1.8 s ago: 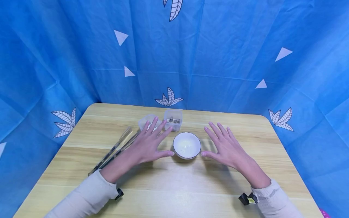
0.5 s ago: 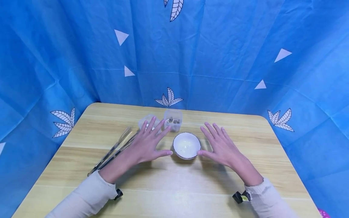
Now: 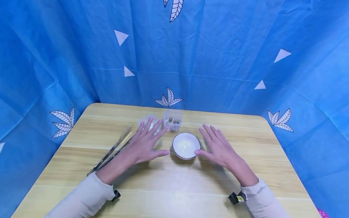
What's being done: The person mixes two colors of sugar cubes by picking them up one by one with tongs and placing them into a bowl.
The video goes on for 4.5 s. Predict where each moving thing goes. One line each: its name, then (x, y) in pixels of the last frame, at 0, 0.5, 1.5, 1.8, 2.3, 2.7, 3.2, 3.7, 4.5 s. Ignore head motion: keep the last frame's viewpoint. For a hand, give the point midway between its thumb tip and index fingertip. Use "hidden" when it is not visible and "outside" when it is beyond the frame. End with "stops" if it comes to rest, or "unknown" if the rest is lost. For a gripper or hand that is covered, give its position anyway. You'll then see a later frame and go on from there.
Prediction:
left hand: (166, 140) (161, 140) (150, 138) (145, 138) (138, 139) unknown

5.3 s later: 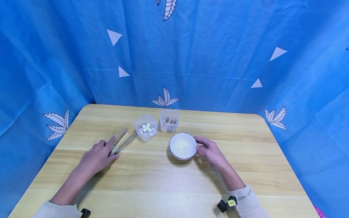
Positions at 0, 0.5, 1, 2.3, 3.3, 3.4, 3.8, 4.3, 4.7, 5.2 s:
metal tongs: (110, 153) (109, 152) (109, 151) (101, 135) (115, 123) (117, 123) (123, 123) (128, 123) stops
left hand: (113, 147) (113, 148) (112, 147) (109, 128) (126, 123) (127, 123) (131, 126) (134, 127) stops

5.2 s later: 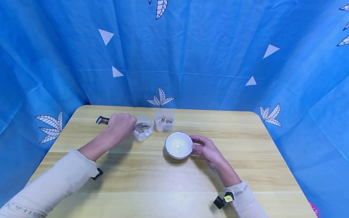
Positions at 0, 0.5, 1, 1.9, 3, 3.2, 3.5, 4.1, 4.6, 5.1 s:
metal tongs: (124, 124) (123, 124) (119, 124) (114, 127) (130, 134) (133, 135) (137, 139) (142, 140) (144, 140) (142, 138)
white sugar cube: hidden hidden (145, 126) (144, 122) (162, 129) (165, 132) (168, 136) (172, 140) (174, 142) (180, 149)
left hand: (129, 126) (129, 128) (126, 128) (122, 124) (137, 134) (141, 135) (146, 138) (150, 141) (151, 142) (149, 139)

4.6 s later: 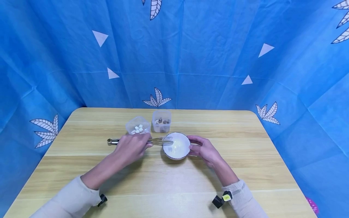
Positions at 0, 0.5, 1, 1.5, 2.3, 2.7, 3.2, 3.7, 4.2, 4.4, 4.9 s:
metal tongs: (141, 142) (138, 140) (131, 134) (122, 128) (113, 126) (114, 126) (117, 127) stops
white sugar cube: (171, 143) (178, 150) stops
left hand: (148, 143) (146, 141) (139, 136) (129, 129) (122, 126) stops

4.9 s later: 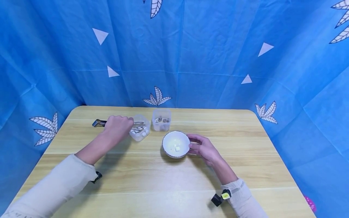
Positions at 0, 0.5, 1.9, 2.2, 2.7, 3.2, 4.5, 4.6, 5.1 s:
metal tongs: (119, 125) (118, 125) (118, 129) (125, 132) (134, 136) (139, 140) (117, 128) (114, 127) (113, 123)
white sugar cube: hidden (143, 126) (150, 120) (157, 124) (165, 132) (170, 138) (174, 149) stops
left hand: (125, 125) (122, 123) (126, 126) (132, 131) (142, 137) (147, 141) (127, 126) (124, 125) (119, 122)

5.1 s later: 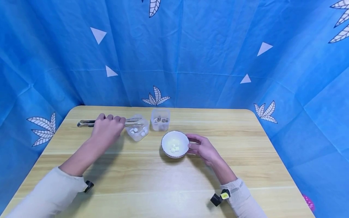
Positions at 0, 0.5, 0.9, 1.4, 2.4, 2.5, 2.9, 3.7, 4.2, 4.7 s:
metal tongs: (111, 123) (115, 117) (117, 115) (118, 114) (119, 112) (120, 112) (117, 112) (109, 117) (108, 120) (115, 124)
white sugar cube: hidden hidden hidden hidden (139, 126) (140, 126) (139, 125) (140, 123) (142, 121) (151, 122)
left hand: (118, 122) (119, 118) (120, 118) (122, 117) (122, 116) (122, 116) (122, 115) (114, 117) (116, 119) (124, 123)

